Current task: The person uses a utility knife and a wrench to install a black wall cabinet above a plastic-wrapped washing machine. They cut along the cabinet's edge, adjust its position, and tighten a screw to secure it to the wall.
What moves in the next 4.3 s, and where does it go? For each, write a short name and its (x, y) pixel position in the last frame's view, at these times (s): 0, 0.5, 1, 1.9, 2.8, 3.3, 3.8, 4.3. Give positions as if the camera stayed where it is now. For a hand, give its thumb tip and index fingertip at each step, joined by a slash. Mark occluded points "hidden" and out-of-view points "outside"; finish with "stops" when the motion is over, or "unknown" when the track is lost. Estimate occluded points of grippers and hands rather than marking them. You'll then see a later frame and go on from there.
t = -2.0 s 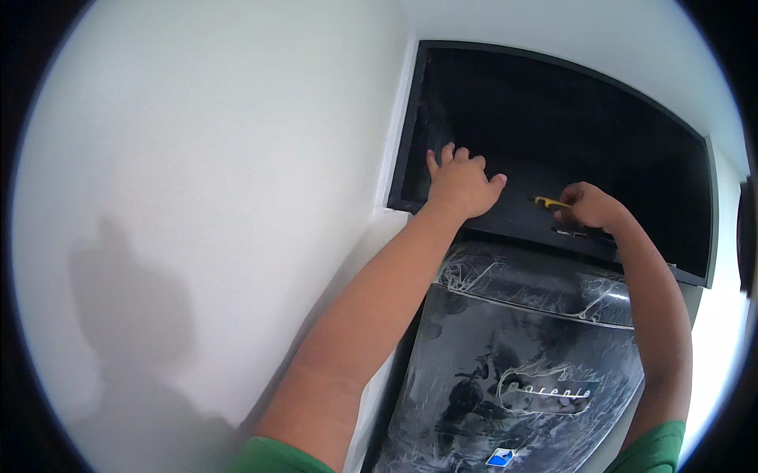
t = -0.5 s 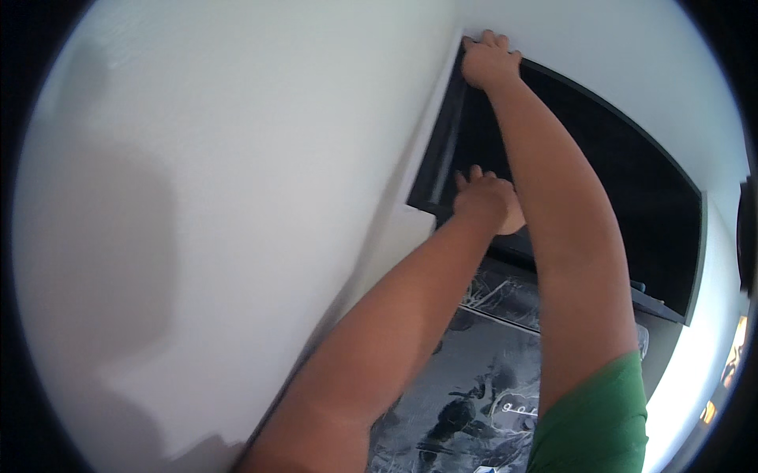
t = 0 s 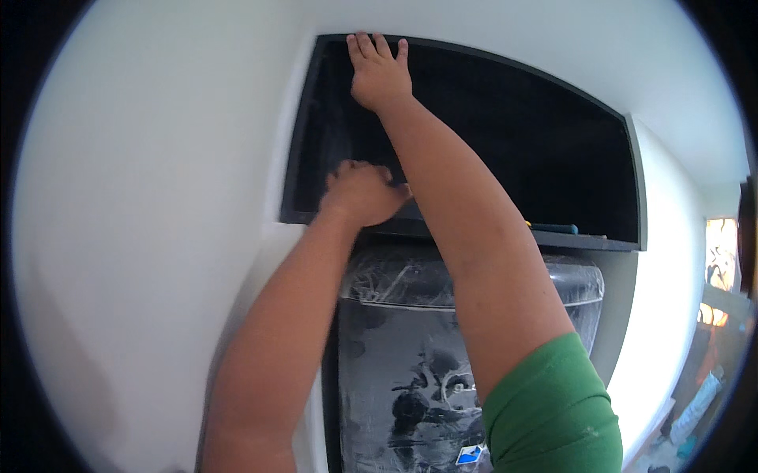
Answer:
left hand: (407, 189)/(381, 177) (408, 191)/(381, 181) (407, 189)/(384, 179) (392, 185)/(379, 177) (367, 228)/(363, 204) (490, 228)/(491, 206) (477, 203)/(442, 203) (479, 191)/(442, 196)
right hand: (365, 66)/(354, 34) (446, 75)/(420, 42) (448, 78)/(440, 49) outside outside outside (601, 352)/(594, 347) (576, 225)/(574, 227)

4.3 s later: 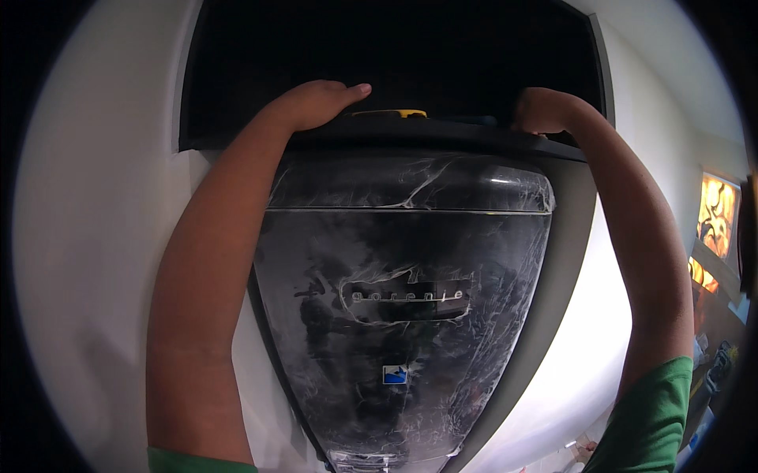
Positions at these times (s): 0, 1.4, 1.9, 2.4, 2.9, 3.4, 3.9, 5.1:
MaxSell metal scraper blade: hidden hidden hidden (538, 127) (605, 145) (586, 370) (502, 411) (203, 182)
left hand: (368, 86)/(343, 99) (368, 95)/(346, 106) (368, 97)/(344, 108) (369, 96)/(346, 105) (362, 85)/(341, 92) (273, 141)/(268, 116) (192, 145)/(201, 129) (192, 136)/(188, 133)
right hand: (521, 127)/(521, 130) (526, 129)/(526, 131) (523, 140)/(523, 142) (524, 133)/(527, 131) (597, 166)/(596, 155) (584, 368)/(577, 344) (510, 393)/(481, 388) (195, 192)/(206, 170)

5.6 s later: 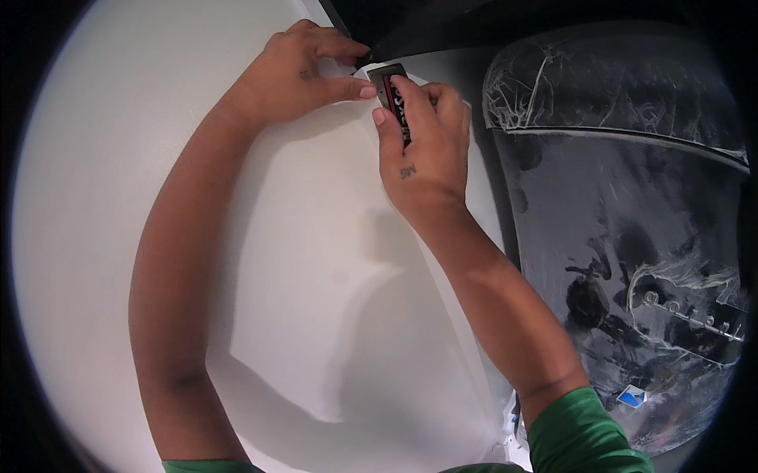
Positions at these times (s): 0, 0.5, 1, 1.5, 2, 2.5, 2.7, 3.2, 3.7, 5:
MaxSell metal scraper blade: (393, 104) (392, 103) (390, 94) (390, 93) (390, 92) (391, 93) (392, 93) (458, 225) (517, 410) hidden
left hand: (364, 93)/(356, 50) (367, 92)/(355, 50) (365, 93)/(355, 47) (366, 100)/(358, 46) (368, 97)/(358, 47) (366, 97)/(358, 47) (366, 97)/(360, 45) (348, 69)/(366, 49) (349, 40)/(351, 12) unknown
right hand: (381, 118)/(394, 85) (372, 127)/(391, 80) (383, 137)/(386, 81) (386, 128)/(384, 77) (380, 130)/(387, 78) (382, 126)/(388, 76) (385, 131)/(388, 79) (467, 263)/(449, 192) (517, 434)/(517, 412) unknown

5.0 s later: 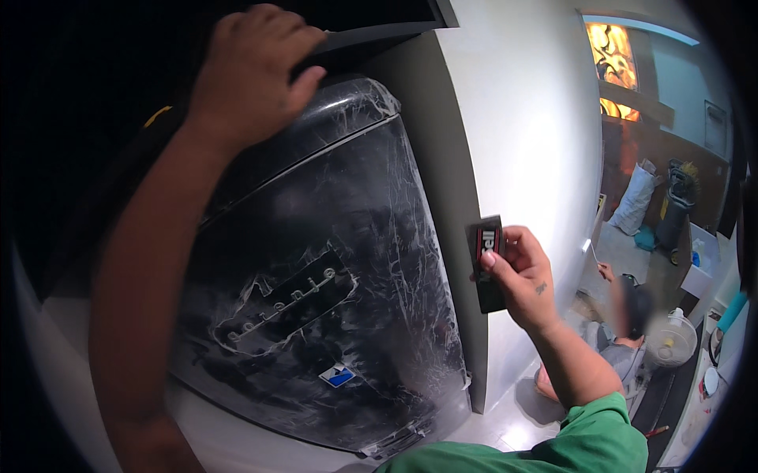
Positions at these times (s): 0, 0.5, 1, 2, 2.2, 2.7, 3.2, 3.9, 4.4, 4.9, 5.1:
MaxSell metal scraper blade: (489, 264) (501, 262) (498, 191) (459, 74) (457, 75) (456, 76) (461, 74) (506, 126) (502, 403) (521, 332) (513, 335)
left hand: (316, 67)/(319, 28) (415, 36)/(399, 29) (414, 30)/(405, 26) (417, 54)/(401, 32) (422, 59)/(399, 33) (431, 63)/(398, 36) (421, 52)/(398, 37) (401, 57)/(387, 37) (412, 35)/(391, 29) (477, 72)/(468, 75) (502, 257)/(483, 242)
right hand: (487, 257)/(489, 242) (498, 255)/(497, 240) (500, 174)/(497, 168) (439, 39)/(448, 41) (436, 41)/(447, 45) (437, 38)/(443, 40) (430, 51)/(439, 40) (492, 97)/(505, 110) (497, 384)/(502, 389) (525, 313)/(525, 320) (519, 318)/(518, 322)

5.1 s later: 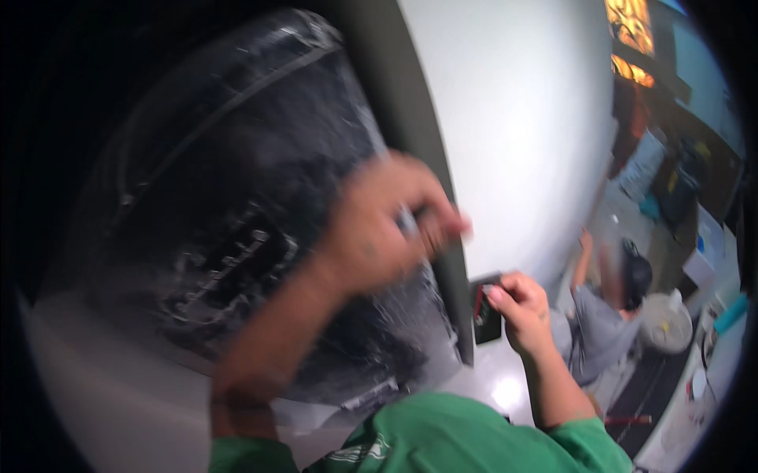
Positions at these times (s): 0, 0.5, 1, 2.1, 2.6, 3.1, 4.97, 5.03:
MaxSell metal scraper blade: (488, 309) (443, 288) outside hidden hidden hidden hidden hidden
left hand: (464, 220)/(443, 198) (422, 325)/(410, 325) (112, 7)/(111, 25) outside outside outside unknown
right hand: (496, 289)/(496, 293) (463, 283)/(460, 269) (432, 334)/(429, 320) (442, 368)/(445, 361) (435, 370)/(440, 364) (424, 374)/(431, 370) (270, 124)/(298, 123) (214, 60)/(237, 55)

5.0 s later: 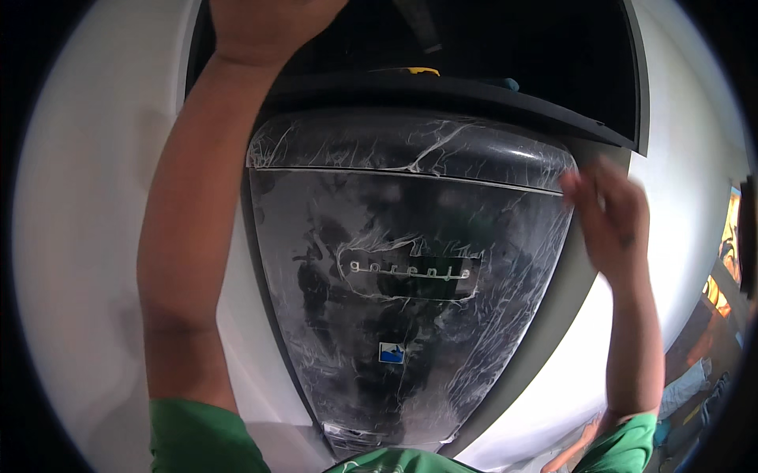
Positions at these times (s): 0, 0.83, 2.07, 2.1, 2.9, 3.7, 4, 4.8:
MaxSell metal scraper blade: hidden hidden (621, 142) (615, 147) (543, 185) (491, 96) stops
thin dark strip with a pale end: (418, 21) (335, 40) (343, 74) (343, 74) hidden hidden hidden hidden
left hand: outside (312, 29)/(320, 21) (522, 126)/(509, 101) (539, 138)/(527, 111) (463, 86)/(440, 67) (322, 35)/(305, 59) (327, 40)/(310, 62) (324, 41)/(311, 60)
right hand: (566, 179)/(574, 188) (566, 106)/(574, 108) (668, 132)/(645, 124) (664, 138)/(640, 130) (555, 199)/(558, 197) (499, 107)/(503, 101) stops

